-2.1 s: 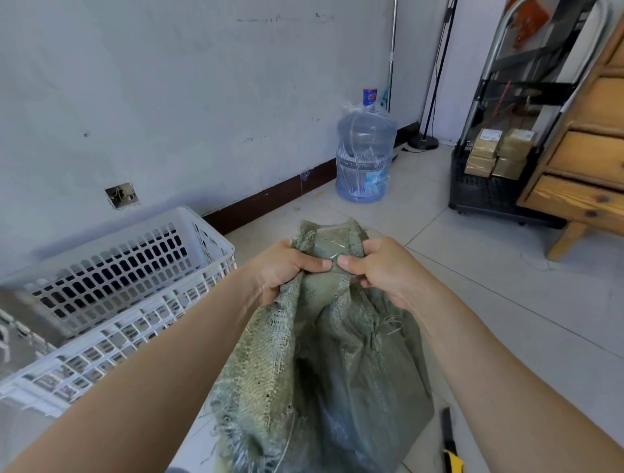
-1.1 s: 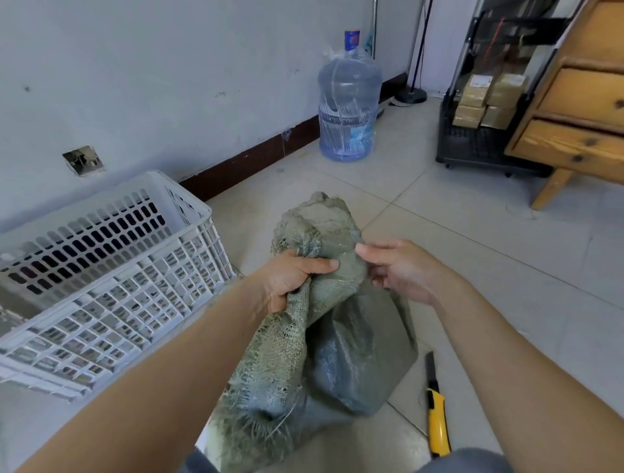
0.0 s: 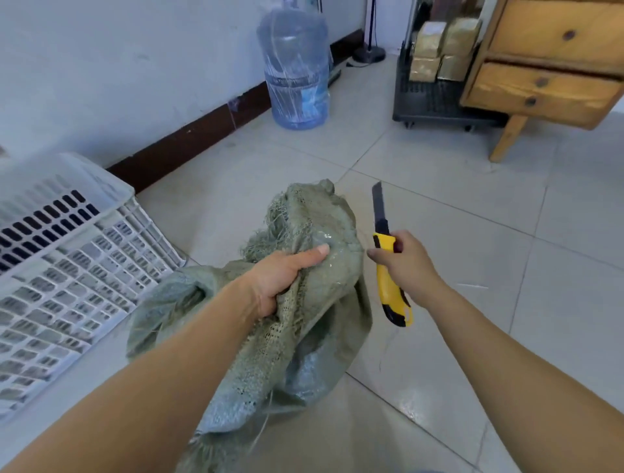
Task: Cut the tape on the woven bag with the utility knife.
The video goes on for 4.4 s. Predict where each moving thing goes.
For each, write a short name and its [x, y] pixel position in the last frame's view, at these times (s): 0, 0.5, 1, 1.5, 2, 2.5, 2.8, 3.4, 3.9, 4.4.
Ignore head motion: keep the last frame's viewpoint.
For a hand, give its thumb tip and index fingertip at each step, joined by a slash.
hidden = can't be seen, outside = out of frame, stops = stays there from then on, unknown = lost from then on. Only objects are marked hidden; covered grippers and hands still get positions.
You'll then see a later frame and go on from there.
green woven bag: [283, 312] [236, 319] [198, 315] [191, 315] [169, 308] [171, 305] [178, 303] stops
yellow and black utility knife: [388, 265] [264, 245] [189, 233] [173, 224] [202, 250] [226, 248] [226, 247] [234, 247] [230, 268] [252, 238]
left hand: [330, 257]/[333, 267] [234, 240]/[219, 231] [176, 214]/[204, 249] [161, 213]/[162, 209] [129, 199]/[130, 195] [126, 194]/[134, 192] [128, 196]/[143, 194] [130, 197]/[141, 196] [131, 198]/[152, 198] [146, 204]/[163, 204]
right hand: [371, 249]/[380, 244] [241, 232]/[251, 221] [192, 210]/[205, 201] [152, 178]/[183, 200] [156, 219]/[201, 240] [173, 221]/[218, 242] [179, 226]/[207, 245] [177, 227]/[206, 249] [165, 230]/[181, 253] [182, 214]/[210, 237]

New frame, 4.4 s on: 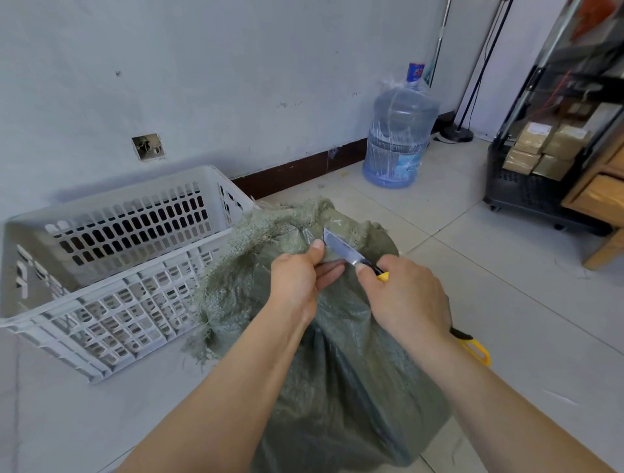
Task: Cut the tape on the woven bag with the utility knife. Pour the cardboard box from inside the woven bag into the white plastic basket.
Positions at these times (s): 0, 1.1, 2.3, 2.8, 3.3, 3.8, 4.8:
green woven bag: [327, 334] [347, 344] [355, 264] [345, 131] hidden hidden hidden
yellow and black utility knife: [409, 297] [441, 325] [472, 384] [472, 384] [472, 384] [472, 384] hidden
left hand: [321, 242]/[331, 244] [352, 258]/[355, 261] [330, 172]/[327, 159] outside unknown
right hand: [363, 262]/[380, 288] [414, 265]/[420, 291] [419, 91]/[404, 68] outside unknown

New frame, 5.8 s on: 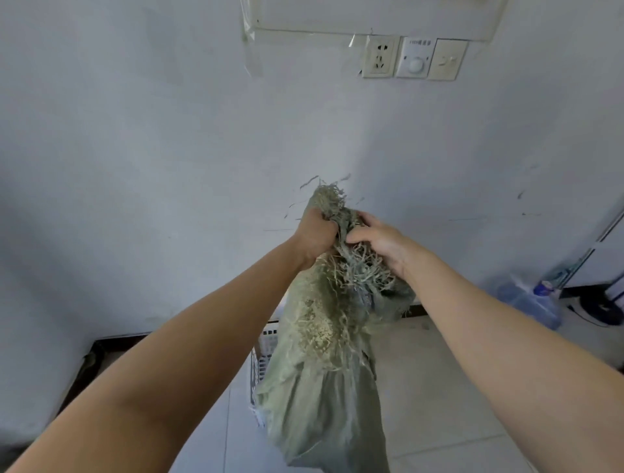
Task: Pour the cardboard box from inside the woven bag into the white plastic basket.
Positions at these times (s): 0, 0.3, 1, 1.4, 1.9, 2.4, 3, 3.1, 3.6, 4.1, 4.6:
green woven bag: [330, 341] [289, 313] [262, 281] [282, 305] [301, 321] [305, 336] [307, 362] [308, 362] [312, 353] [316, 359] [310, 336]
left hand: [334, 232]/[350, 232] [274, 239]/[292, 218] [287, 217]/[297, 227] [300, 260]/[292, 247] [292, 291]/[286, 296] [308, 324]/[309, 303] [318, 329]/[307, 334] [320, 329]/[311, 327] [286, 345]/[286, 348] [272, 375]/[289, 357] [291, 355]/[292, 333]
right hand: [347, 245]/[344, 214] [336, 215]/[327, 205] [266, 232]/[289, 237] [316, 242]/[315, 250] [309, 282]/[312, 288] [313, 317]/[311, 323] [328, 349]/[335, 347] [333, 351]/[336, 355] [323, 346]/[335, 351] [319, 373]/[312, 375] [312, 328]/[303, 327]

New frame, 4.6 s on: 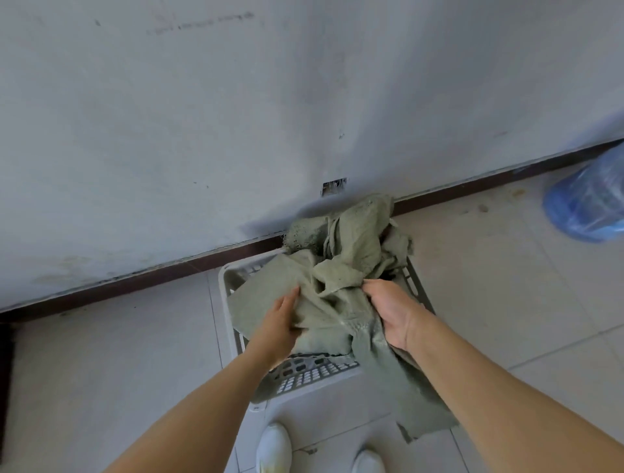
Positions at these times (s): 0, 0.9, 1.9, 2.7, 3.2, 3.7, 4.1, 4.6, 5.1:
green woven bag: [341, 297] [312, 319] [314, 327] [322, 318] [307, 315] [336, 327] [339, 331] hidden hidden
left hand: [305, 331]/[300, 286] [263, 318]/[289, 330] [258, 279]/[266, 292] [219, 270]/[247, 248] [232, 225]/[248, 226] [328, 243]/[285, 235] [161, 239]/[220, 198] unknown
right hand: [347, 289]/[326, 291] [347, 313]/[345, 320] [378, 334]/[373, 342] [457, 295]/[449, 265] [388, 344]/[432, 306] [464, 261]/[422, 252] outside/[584, 153] unknown

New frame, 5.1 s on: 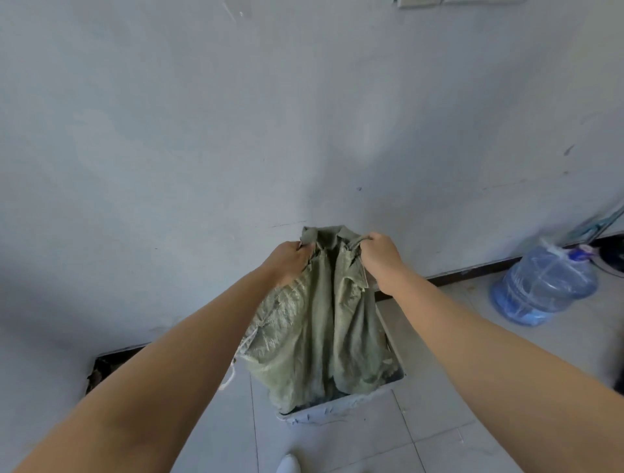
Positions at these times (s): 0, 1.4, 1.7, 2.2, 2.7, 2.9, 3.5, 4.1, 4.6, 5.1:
green woven bag: [322, 322] [325, 290] [330, 295] [343, 286] [325, 298] [326, 292] [315, 256] [322, 259] [323, 235] [320, 240]
left hand: [314, 241]/[311, 261] [334, 219]/[320, 175] [344, 221]/[347, 191] [341, 177]/[312, 154] [322, 208]/[321, 193] [333, 197]/[321, 174] [337, 199]/[301, 160] [329, 205]/[329, 195] [342, 198]/[325, 169] [341, 227]/[310, 165]
right hand: [368, 245]/[353, 250] [346, 183]/[345, 190] [340, 187]/[334, 201] [342, 188]/[342, 187] [323, 169]/[338, 177] [333, 186]/[343, 189] [332, 154]/[334, 174] [347, 192]/[349, 203] [366, 183]/[361, 185] [319, 174]/[340, 192]

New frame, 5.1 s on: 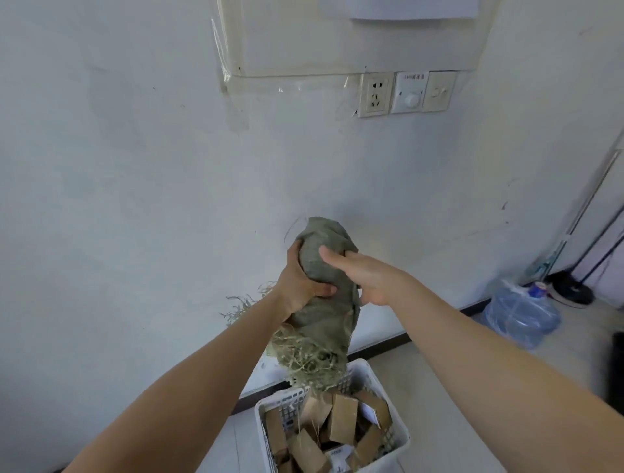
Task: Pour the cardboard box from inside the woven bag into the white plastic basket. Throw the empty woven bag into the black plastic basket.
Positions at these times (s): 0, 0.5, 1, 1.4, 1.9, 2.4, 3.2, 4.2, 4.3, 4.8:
green woven bag: [320, 304] [337, 273] [428, 268] outside hidden hidden hidden hidden hidden hidden
left hand: [338, 291]/[304, 239] [347, 278]/[335, 242] [439, 288]/[424, 231] outside unknown
right hand: [316, 248]/[332, 260] [365, 246]/[356, 253] [427, 241]/[456, 240] outside unknown

